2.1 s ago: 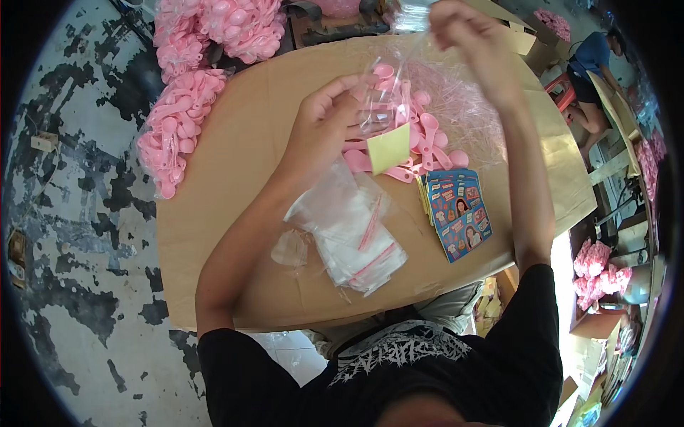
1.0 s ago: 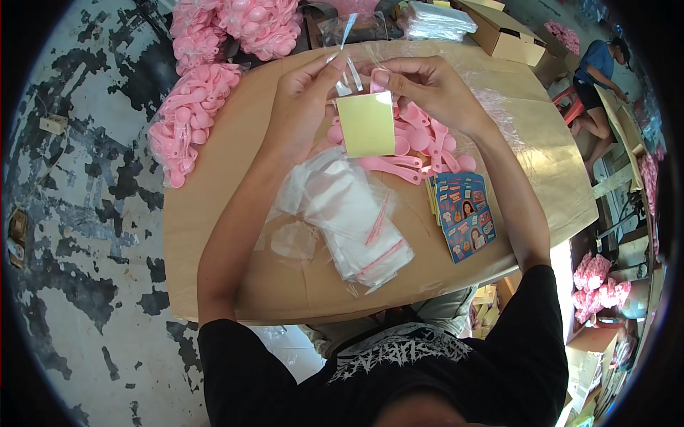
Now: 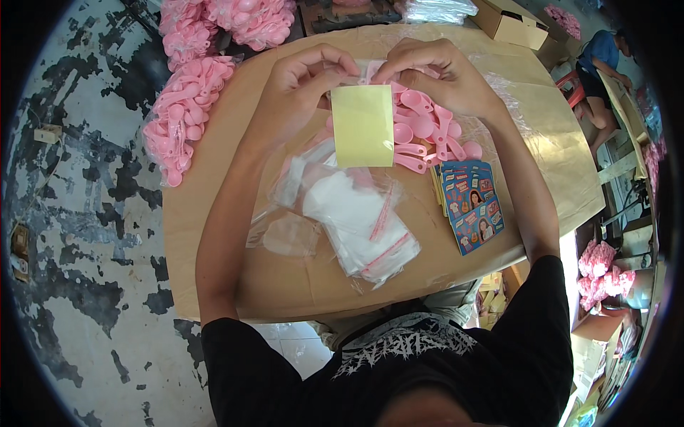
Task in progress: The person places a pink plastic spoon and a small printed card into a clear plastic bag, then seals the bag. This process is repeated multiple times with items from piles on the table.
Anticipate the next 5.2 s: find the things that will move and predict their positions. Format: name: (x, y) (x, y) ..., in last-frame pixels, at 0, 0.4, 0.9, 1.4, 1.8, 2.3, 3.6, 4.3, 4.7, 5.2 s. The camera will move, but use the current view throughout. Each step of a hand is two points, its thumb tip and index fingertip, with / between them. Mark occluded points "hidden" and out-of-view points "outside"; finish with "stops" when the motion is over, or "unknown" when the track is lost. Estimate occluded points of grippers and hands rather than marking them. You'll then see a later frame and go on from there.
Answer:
clear bag with card and pink spoon: (362, 117) (370, 105) hidden hidden hidden hidden hidden hidden hidden hidden
clear plastic bag: (286, 233) (286, 233) (272, 235) (311, 190) (387, 128) (404, 158) (362, 85) (396, 104) (407, 107) (406, 135)
blue printed card with yellow back: (478, 226) (478, 226) (478, 226) (478, 226) (478, 226) (478, 226) (439, 108) (405, 134) (399, 103) (378, 127)
left hand: (343, 66)/(352, 67) (367, 95)/(344, 81) (254, 241)/(250, 206) (278, 187)/(280, 169) (352, 121)/(346, 88) (381, 215)/(380, 203) (369, 63)/(377, 63) (394, 108)/(402, 104) (415, 125)/(418, 113) (424, 145)/(423, 103)
right hand: (404, 78)/(380, 75) (412, 62)/(386, 41) (579, 249)/(578, 235) (597, 187)/(590, 166) (401, 138)/(386, 128) (402, 135)/(388, 139) (438, 98)/(427, 99) (411, 148)/(399, 135) (417, 123)/(406, 120) (427, 128)/(415, 136)

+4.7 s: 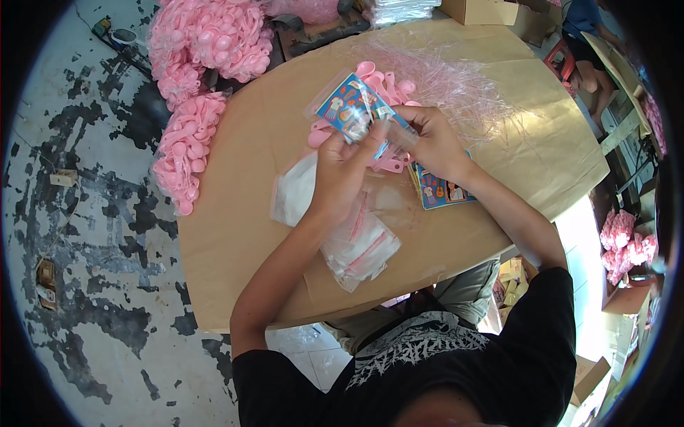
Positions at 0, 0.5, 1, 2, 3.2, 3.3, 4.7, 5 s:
clear plastic bag: (358, 115) (363, 140) (318, 118) (330, 128) (350, 149) (348, 147) (327, 146) (308, 128)
blue printed card with yellow back: (358, 112) (340, 138) (288, 122) (302, 129) (356, 175) (354, 175) (329, 168) (312, 156)
pink plastic spoon: hidden hidden hidden (376, 125) (363, 153) (362, 152) (339, 136) (321, 125)
left hand: (375, 130)/(378, 118) (382, 146)/(377, 107) (326, 112)/(312, 89) (340, 114)/(342, 96) (320, 110)/(346, 100) (314, 106)/(341, 98) (283, 102)/(303, 87) (265, 93)/(289, 77)
right hand: (378, 127)/(371, 126) (386, 130)/(382, 139) (404, 139)/(417, 127) (400, 113)/(396, 109) (339, 84)/(331, 66) (339, 83)/(329, 65) (435, 40)/(430, 37) (359, 68)/(342, 66)

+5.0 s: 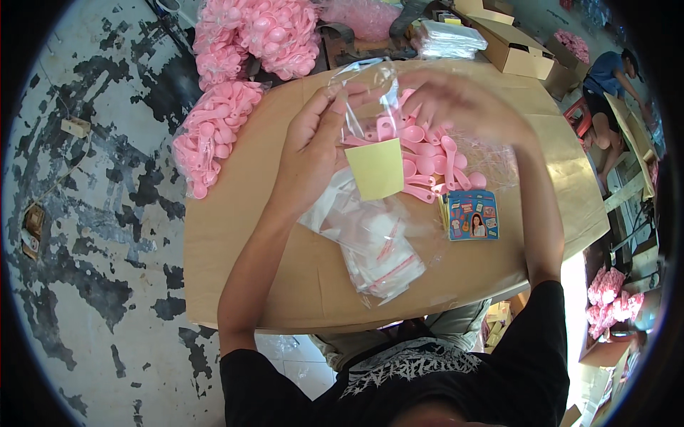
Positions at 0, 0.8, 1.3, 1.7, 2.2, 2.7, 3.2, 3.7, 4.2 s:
clear plastic bag: (372, 141) (372, 151) (378, 165) (383, 156) hidden hidden hidden hidden hidden
clear plastic bag: hidden hidden hidden hidden hidden (410, 221) (405, 164) (370, 128) (349, 128)
blue printed card with yellow back: (472, 216) (472, 216) (472, 216) (472, 216) (472, 216) (472, 216) (472, 216) (471, 217) (448, 154)
left hand: (342, 96)/(362, 87) (350, 100)/(369, 95) (347, 127)/(358, 132) (379, 149)/(366, 132) (323, 109)/(327, 90) (360, 246)/(369, 228) (414, 173)/(421, 176) (381, 132)/(392, 125) (380, 132)/(383, 127)
right hand: (427, 97)/(409, 90) (391, 106)/(376, 96) (420, 127)/(397, 129) (414, 121)/(396, 108) (561, 243)/(560, 235) (411, 214)/(415, 205) (426, 171)/(416, 170) (474, 223)/(471, 195) (456, 152)/(452, 154)

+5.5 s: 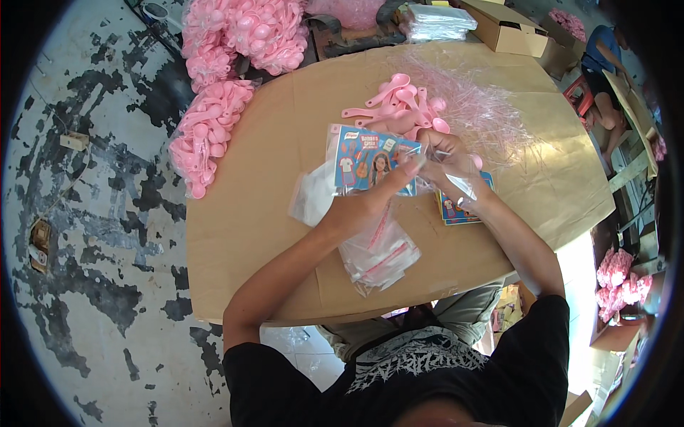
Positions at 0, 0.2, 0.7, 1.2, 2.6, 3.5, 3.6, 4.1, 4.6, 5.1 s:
clear plastic bag: (390, 165) (338, 136) (360, 133) (338, 123) (389, 151) (351, 194) (346, 199) (340, 160) (336, 145) (343, 153)
blue printed card with yellow back: (376, 161) (316, 135) (331, 131) (313, 125) (401, 176) (347, 212) (341, 217) (340, 178) (334, 165) (342, 171)
pink plastic spoon: hidden hidden hidden (446, 102) (390, 143) (362, 169) (359, 173) (342, 144) (342, 135) (350, 141)
left hand: (403, 152)/(402, 121) (359, 126)/(347, 100) (359, 120)/(343, 100) (327, 110)/(319, 94) (411, 175)/(420, 155) (349, 128)/(359, 115) (348, 131)/(356, 122) (314, 96)/(333, 95) (306, 89)/(326, 88) (316, 93)/(336, 94)
right hand: (406, 154)/(405, 162) (435, 115)/(426, 135) (438, 142)/(453, 134) (452, 114)/(443, 113) (379, 70)/(374, 59) (353, 115)/(356, 103) (357, 116)/(361, 107) (459, 95)/(449, 95) (521, 286)/(515, 268) unknown

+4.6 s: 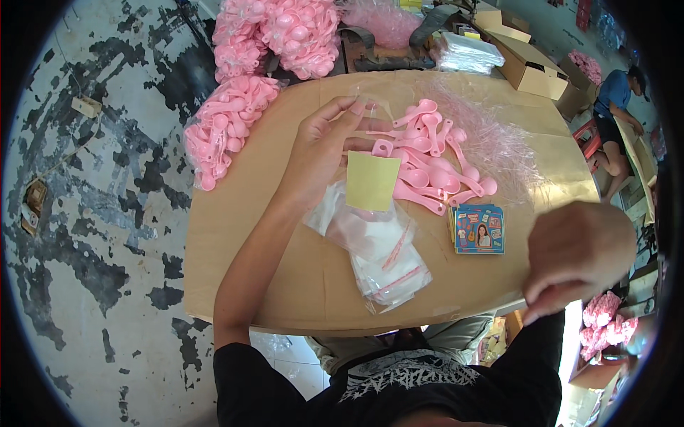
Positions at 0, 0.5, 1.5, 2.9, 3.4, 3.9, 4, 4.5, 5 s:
clear plastic bag: (374, 162) (379, 171) (380, 174) (383, 183) (387, 184) (387, 184) (385, 186) (391, 173) (399, 166)
blue printed card with yellow back: (372, 181) (377, 189) (378, 194) (379, 203) (385, 204) (386, 204) (384, 205) (389, 196) (402, 178)
pink plastic spoon: (382, 154) (388, 161) (388, 167) (393, 171) hidden hidden hidden (401, 162) (403, 139)
left hand: (357, 102)/(372, 105) (365, 108)/(380, 112) (370, 114)/(383, 117) (376, 121)/(390, 123) (386, 122)/(401, 127) (390, 123)/(406, 127) (388, 125)/(404, 128) (384, 119)/(401, 119) (365, 109)/(383, 109)

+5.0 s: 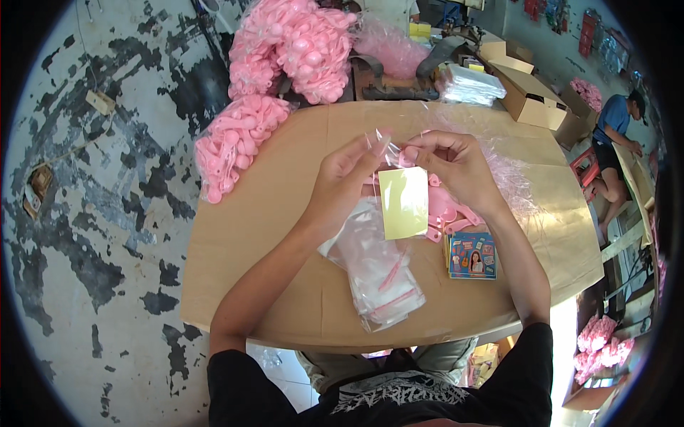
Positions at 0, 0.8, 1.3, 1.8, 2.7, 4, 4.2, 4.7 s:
clear plastic bag: (402, 192) (396, 202) (402, 192) (517, 289) hidden hidden hidden hidden
blue printed card with yellow back: (404, 203) (396, 210) (401, 200) (519, 296) hidden hidden hidden hidden
clear plastic bag: hidden hidden hidden hidden (355, 219) (354, 200) (355, 199) (345, 202)
blue printed card with yellow back: (471, 256) (471, 256) (471, 256) (471, 256) (471, 256) (469, 243) (468, 230) (420, 212)
left hand: (374, 136)/(391, 138) (381, 161)/(392, 160) (394, 186)/(374, 174) (340, 206)/(339, 187) (337, 222)/(329, 212) (385, 205)/(392, 200) (383, 202)/(392, 198) (377, 200)/(380, 195)
right hand: (410, 153)/(402, 147) (435, 174)/(422, 174) (450, 157)/(432, 151) (522, 282)/(509, 262) (394, 235)/(400, 224) (472, 245)/(478, 235) (470, 217)/(471, 218) (428, 216)/(422, 208)

